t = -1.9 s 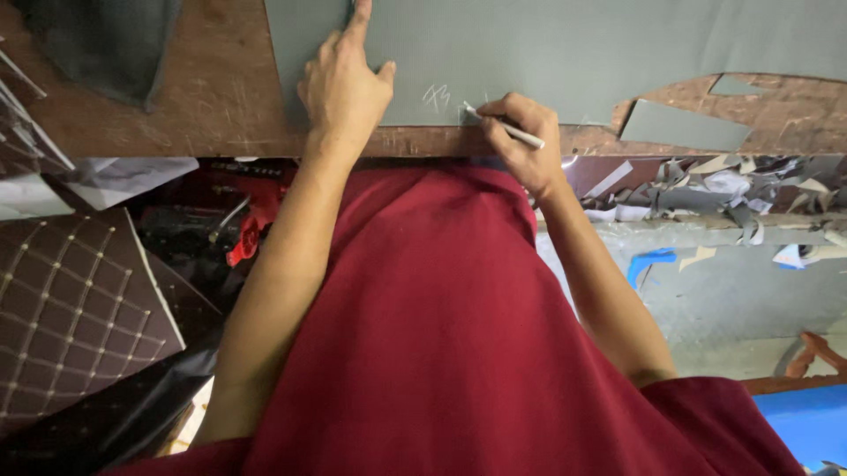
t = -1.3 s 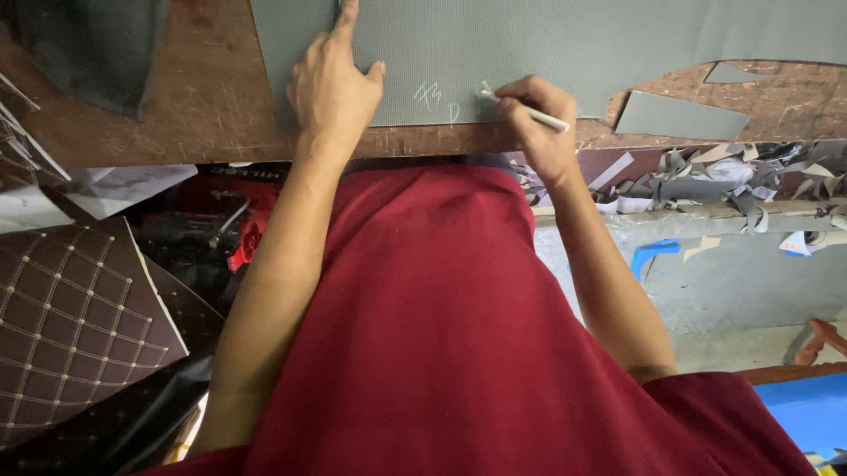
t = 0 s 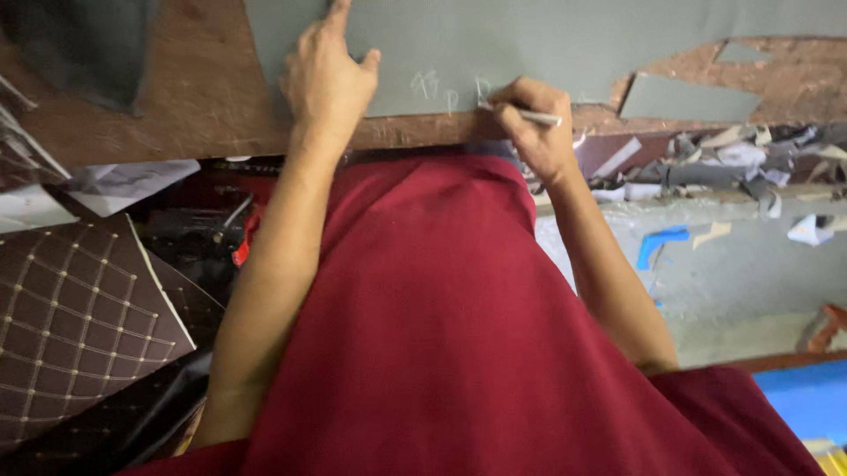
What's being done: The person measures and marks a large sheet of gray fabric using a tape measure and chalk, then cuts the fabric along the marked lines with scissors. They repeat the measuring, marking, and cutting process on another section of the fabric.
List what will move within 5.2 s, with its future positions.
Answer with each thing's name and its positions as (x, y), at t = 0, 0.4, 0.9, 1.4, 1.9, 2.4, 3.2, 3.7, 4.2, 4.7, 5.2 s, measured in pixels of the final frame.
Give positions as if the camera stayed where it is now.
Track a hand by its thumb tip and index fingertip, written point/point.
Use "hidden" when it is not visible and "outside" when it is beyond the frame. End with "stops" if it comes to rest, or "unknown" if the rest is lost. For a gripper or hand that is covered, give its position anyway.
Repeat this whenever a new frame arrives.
white marking pencil: (527, 114) (548, 100) (660, 74) (690, 123) (621, 104) (713, 47) outside hidden hidden (509, 52) (526, 55)
black tape measure: hidden hidden hidden (327, 82) (320, 38) outside outside outside outside outside outside
left hand: (373, 58)/outside (373, 56)/(342, 1) (372, 56)/outside (357, 68)/outside outside (354, 2)/outside outside outside outside outside unknown
right hand: (505, 107)/(499, 102) (522, 95)/(520, 91) (628, 44)/(620, 41) (659, 112)/(637, 70) (615, 101)/(619, 91) (688, 45)/(682, 43) outside unknown

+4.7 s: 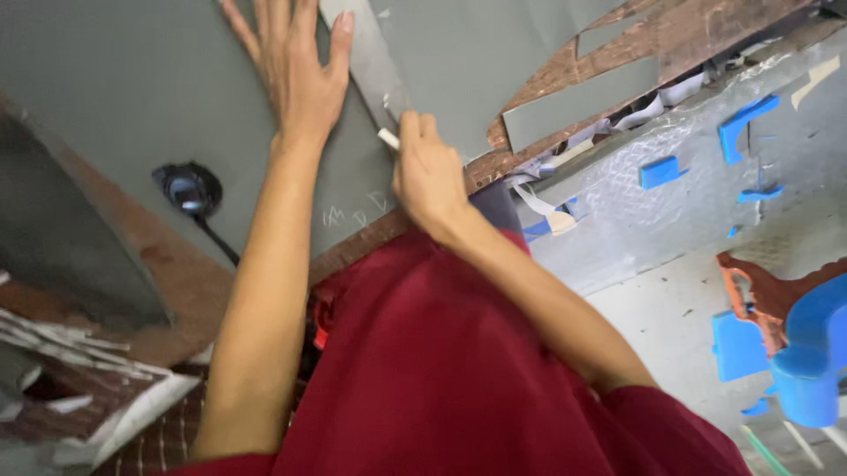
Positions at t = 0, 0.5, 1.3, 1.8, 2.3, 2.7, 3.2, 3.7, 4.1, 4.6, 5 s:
white marking pencil: (390, 139) (405, 134) (468, 213) (468, 216) (467, 213) (536, 196) (404, 66) (466, 167) (468, 139) (451, 82) (294, 54)
black tape measure: (191, 189) (191, 189) (191, 189) (191, 189) (191, 189) (191, 189) (191, 189) (191, 189) (191, 189) (117, 250) (124, 283)
metal ruler with handle: (375, 66) (384, 87) (399, 110) (398, 112) (394, 116) (400, 124) (400, 116) (409, 122) (405, 114) (399, 85) (311, 106)
right hand: (410, 148)/(411, 126) (414, 148)/(422, 131) (448, 226)/(475, 195) (448, 226)/(473, 194) (447, 225)/(472, 195) (547, 183)/(516, 174) (424, 89)/(417, 66) (493, 204)/(478, 177) (444, 183)/(453, 156) (433, 133)/(431, 116) (336, 103)/(328, 88)

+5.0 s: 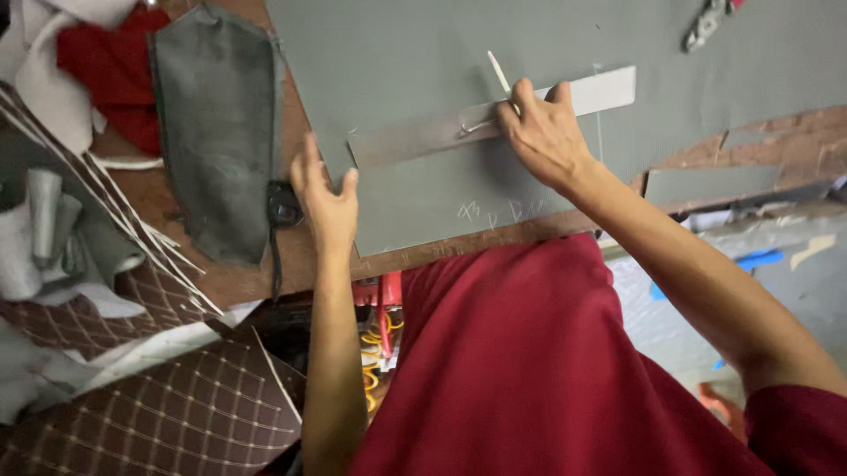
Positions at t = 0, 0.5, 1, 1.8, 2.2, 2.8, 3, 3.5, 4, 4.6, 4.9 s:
white marking pencil: (500, 75) (502, 73) (491, 77) (660, 76) (658, 86) (665, 93) (661, 95) (656, 101) (465, 82) (347, 136) (443, 113)
metal ruler with handle: (490, 119) (486, 122) (477, 123) (481, 121) (481, 121) (475, 124) (471, 128) (466, 133) (458, 125) (461, 131) (466, 129)
left hand: (354, 177)/(313, 137) (373, 177)/(339, 138) (367, 176)/(340, 142) (358, 175)/(327, 152) (350, 176)/(333, 164) (347, 178)/(333, 167) (345, 178)/(333, 169) (342, 183)/(330, 173) (377, 185)/(356, 159) (406, 182)/(380, 157) (405, 182)/(375, 155)
right hand: (514, 124)/(511, 110) (512, 124)/(507, 105) (508, 123)/(501, 106) (627, 100)/(629, 86) (620, 101)/(625, 94) (622, 99)/(625, 99) (616, 104)/(618, 103) (611, 117)/(614, 112) (505, 109)/(480, 80) (379, 123)/(349, 126) (482, 99)/(451, 101)

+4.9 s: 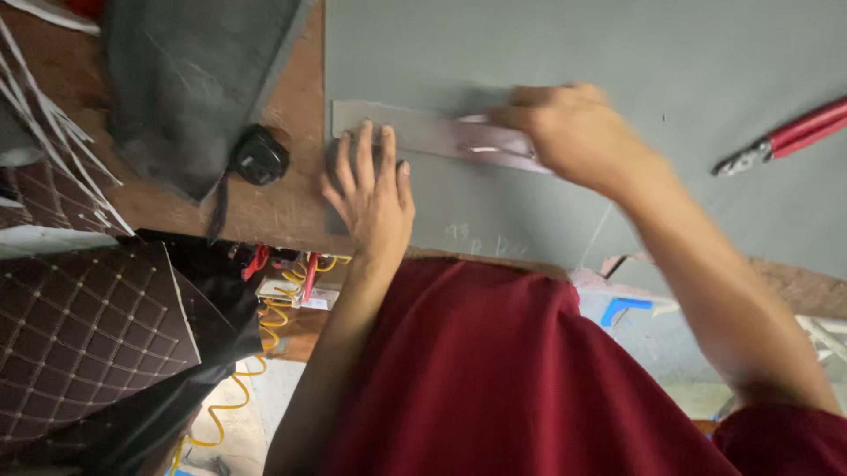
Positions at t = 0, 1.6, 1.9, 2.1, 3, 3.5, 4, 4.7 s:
white marking pencil: (479, 119) outside stops
metal ruler with handle: (492, 143) outside hidden hidden hidden hidden hidden hidden
large black scissors: hidden hidden hidden hidden (531, 323) (529, 286) (532, 282) (554, 252)
left hand: (405, 168)/(386, 126) (595, 34)/(603, 7) (541, 219)/(557, 182) (533, 239)/(559, 188) (523, 239)/(566, 183) (521, 232)/(570, 183) (523, 239)/(573, 186) (524, 240)/(562, 170)

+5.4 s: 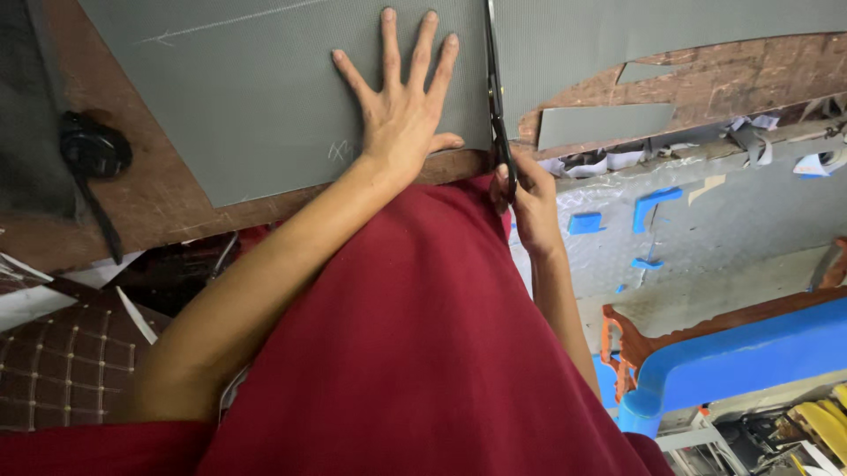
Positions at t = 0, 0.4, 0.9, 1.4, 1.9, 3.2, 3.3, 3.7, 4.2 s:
large black scissors: (498, 100) (497, 92) (556, 16) outside outside outside outside (97, 16) outside
left hand: (458, 144)/(453, 36) (458, 144)/(452, 36) (470, 111)/(469, 16) (440, 105)/(464, 27) (462, 92)/(471, 32) (490, 74)/(478, 25) (490, 76)/(479, 24) (487, 78)/(479, 24) (432, 80)/(389, 32)
right hand: (501, 165)/(490, 159) (505, 163)/(493, 151) (618, 76)/(597, 74) outside outside outside outside (267, 17)/(272, 16) outside

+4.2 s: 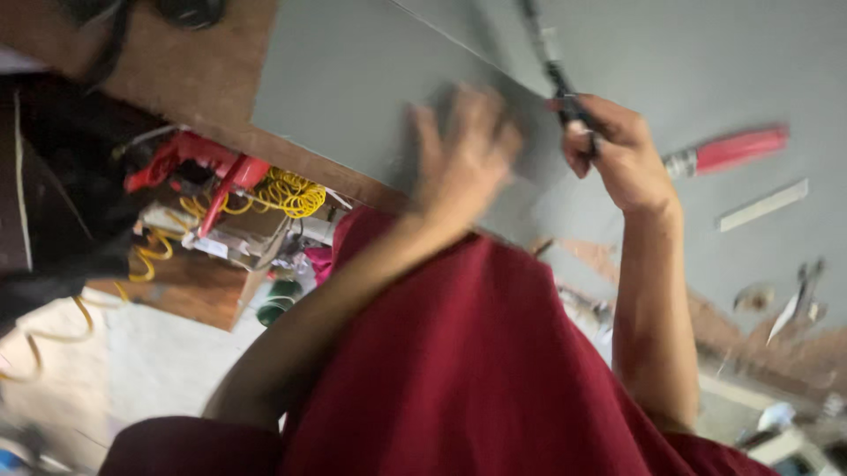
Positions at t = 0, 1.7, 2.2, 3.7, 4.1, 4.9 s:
white marking pencil: (764, 205) (751, 206) (538, 199) (504, 206) (494, 202) (506, 148)
large black scissors: (552, 69) (675, 215) stops
gray fabric rectangle with white backing: (397, 112) (397, 112) (456, 137) (489, 152) (485, 161) outside
left hand: (500, 178)/(501, 127) (302, 59)/outside (381, 72)/(380, 47) (468, 141)/(486, 95) (451, 163)/(468, 141) outside
right hand: (569, 123)/(550, 111) (753, 198)/(770, 172) (530, 199)/(555, 198) (493, 213)/(508, 215) (485, 208)/(494, 196) (513, 155)/(529, 144)

